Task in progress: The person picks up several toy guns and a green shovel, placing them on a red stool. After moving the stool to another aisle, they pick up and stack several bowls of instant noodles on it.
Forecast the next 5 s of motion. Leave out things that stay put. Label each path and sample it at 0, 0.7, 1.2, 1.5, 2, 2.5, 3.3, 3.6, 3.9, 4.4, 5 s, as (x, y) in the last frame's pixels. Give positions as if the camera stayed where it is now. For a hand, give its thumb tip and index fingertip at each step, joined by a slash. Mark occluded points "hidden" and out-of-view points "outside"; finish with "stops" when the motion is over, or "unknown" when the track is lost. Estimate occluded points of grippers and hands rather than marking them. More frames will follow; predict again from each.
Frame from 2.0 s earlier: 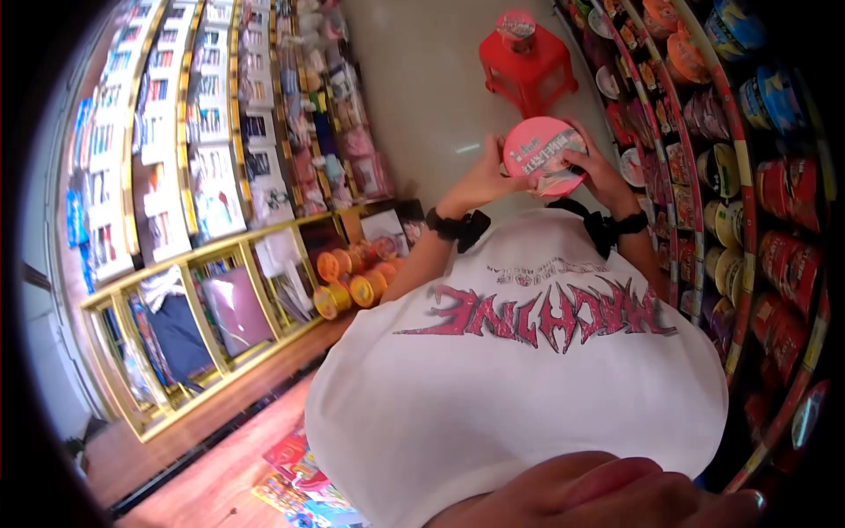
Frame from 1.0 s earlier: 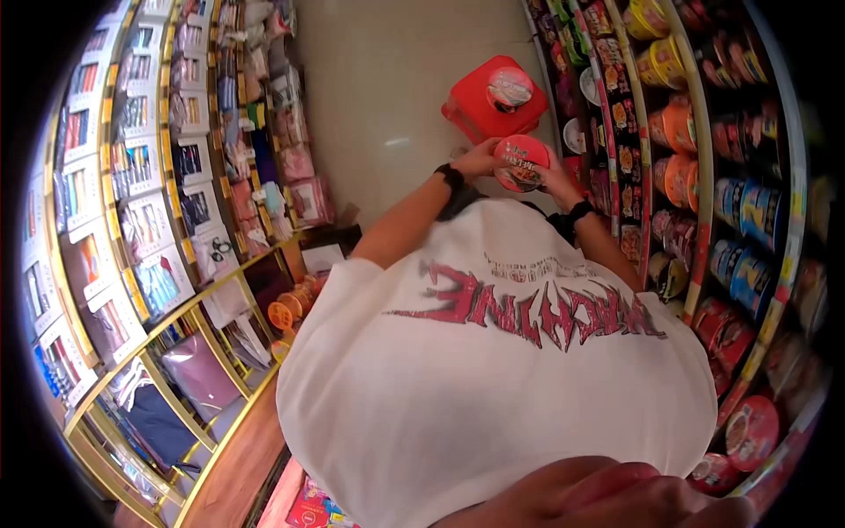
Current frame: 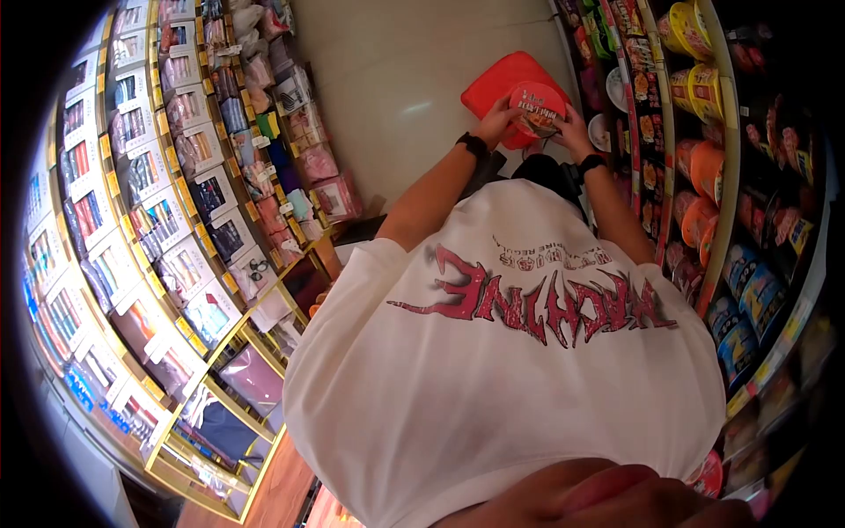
left hand: (521, 112)/(517, 94) (515, 101)/(510, 94) (488, 103)/(497, 93) (527, 156)/(540, 153) (524, 371)/(531, 366) (540, 433)/(545, 430) (627, 441)/(632, 442) (638, 447)/(647, 448) (647, 446)/(663, 444) (655, 435)/(655, 431) (658, 444)/(672, 435)
right hand: (553, 118)/(558, 105) (558, 103)/(553, 92) (573, 144)/(573, 138) (564, 202)/(566, 190) (510, 371)/(514, 359) (523, 426)/(530, 419) (618, 445)/(622, 441) (639, 447)/(643, 443) (648, 446)/(652, 445) (654, 424)/(658, 421) (663, 439)/(667, 431)

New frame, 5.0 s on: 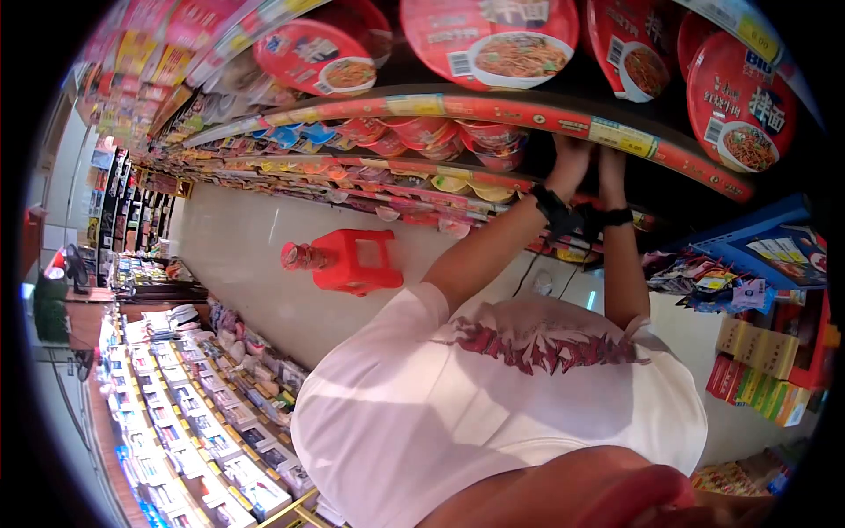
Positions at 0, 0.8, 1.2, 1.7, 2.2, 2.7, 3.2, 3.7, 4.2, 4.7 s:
red instant noodle bowl: hidden (340, 310) (289, 293) (267, 279) (272, 263) (277, 256) stops
left hand: (594, 144)/(579, 117) (317, 336)/(303, 311) (275, 305)/(265, 302) (255, 287)/(257, 282) (263, 271)/(265, 267) (265, 262)/(274, 267) (259, 266)/(275, 267) (288, 329)/(299, 328) (296, 311)/(305, 312) (365, 290)/(373, 294)
right hand: (603, 136)/(602, 131) (352, 306)/(353, 294) (288, 282)/(292, 271) (265, 267)/(270, 264) (266, 257)/(272, 254) (271, 249)/(277, 245) (277, 247)/(283, 244) (332, 276)/(342, 276) (404, 354)/(411, 355) (438, 419)/(442, 417)

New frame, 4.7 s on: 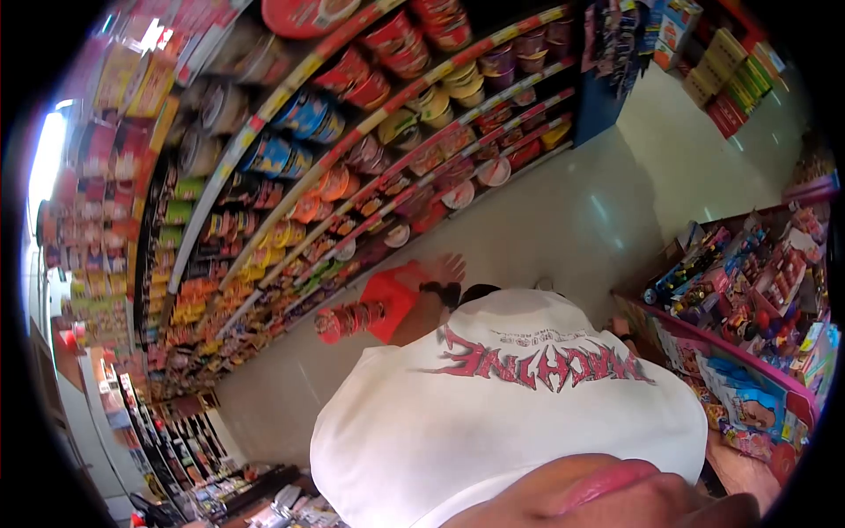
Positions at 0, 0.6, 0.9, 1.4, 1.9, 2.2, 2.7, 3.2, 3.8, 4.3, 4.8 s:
red instant noodle bowl: hidden hidden hidden hidden hidden outside (495, 174) (459, 286) (353, 295) (320, 345) (302, 338)
left hand: (444, 253)/(454, 252) (504, 178)/(507, 181) (517, 54)/(525, 54) outside outside (546, 7)/(516, 8) (526, 179)/(484, 202) (468, 297)/(461, 301) (357, 312)/(361, 313) (317, 358)/(323, 358) (300, 350)/(298, 348)
right hand: (606, 319)/(606, 318) (621, 238)/(617, 241) (611, 74)/(606, 76) outside outside outside (492, 142)/(475, 156) (443, 262)/(435, 275) (336, 284)/(341, 290) (307, 332)/(315, 331) (292, 332)/(298, 327)

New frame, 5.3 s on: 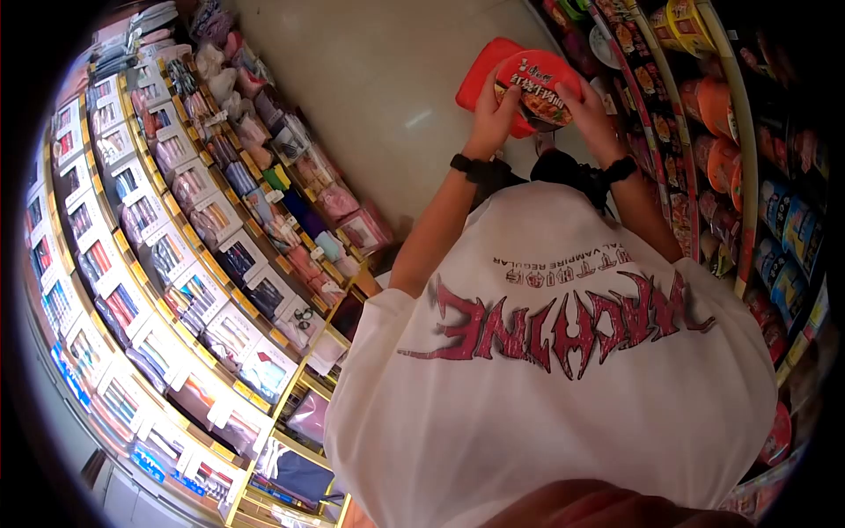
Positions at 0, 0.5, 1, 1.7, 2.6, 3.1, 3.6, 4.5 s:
left hand: (518, 89)/(512, 68) (485, 113)/(465, 81) (541, 185)/(552, 167) (639, 371)/(642, 363) (696, 403)/(694, 403) (721, 407)/(725, 402) (727, 386)/(730, 379) (660, 422)/(668, 404)
right hand: (558, 85)/(558, 72) (594, 124)/(598, 104) (625, 262)/(630, 250) (621, 392)/(625, 385) (675, 418)/(678, 412) (708, 423)/(713, 417) (721, 399)/(725, 391) (694, 399)/(692, 383)

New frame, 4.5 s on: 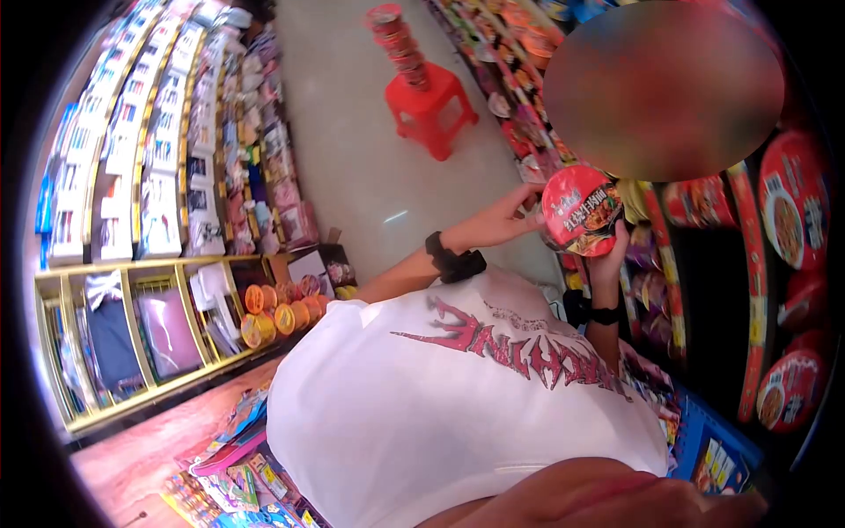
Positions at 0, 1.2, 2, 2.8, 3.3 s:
red instant noodle bowl: (581, 209) (413, 37) outside outside outside
left hand: (545, 219)/(547, 189) (390, 36)/(392, 41) (345, 3)/outside (357, 3)/outside outside
right hand: (622, 220)/(601, 201) (436, 31)/(431, 35) outside outside outside

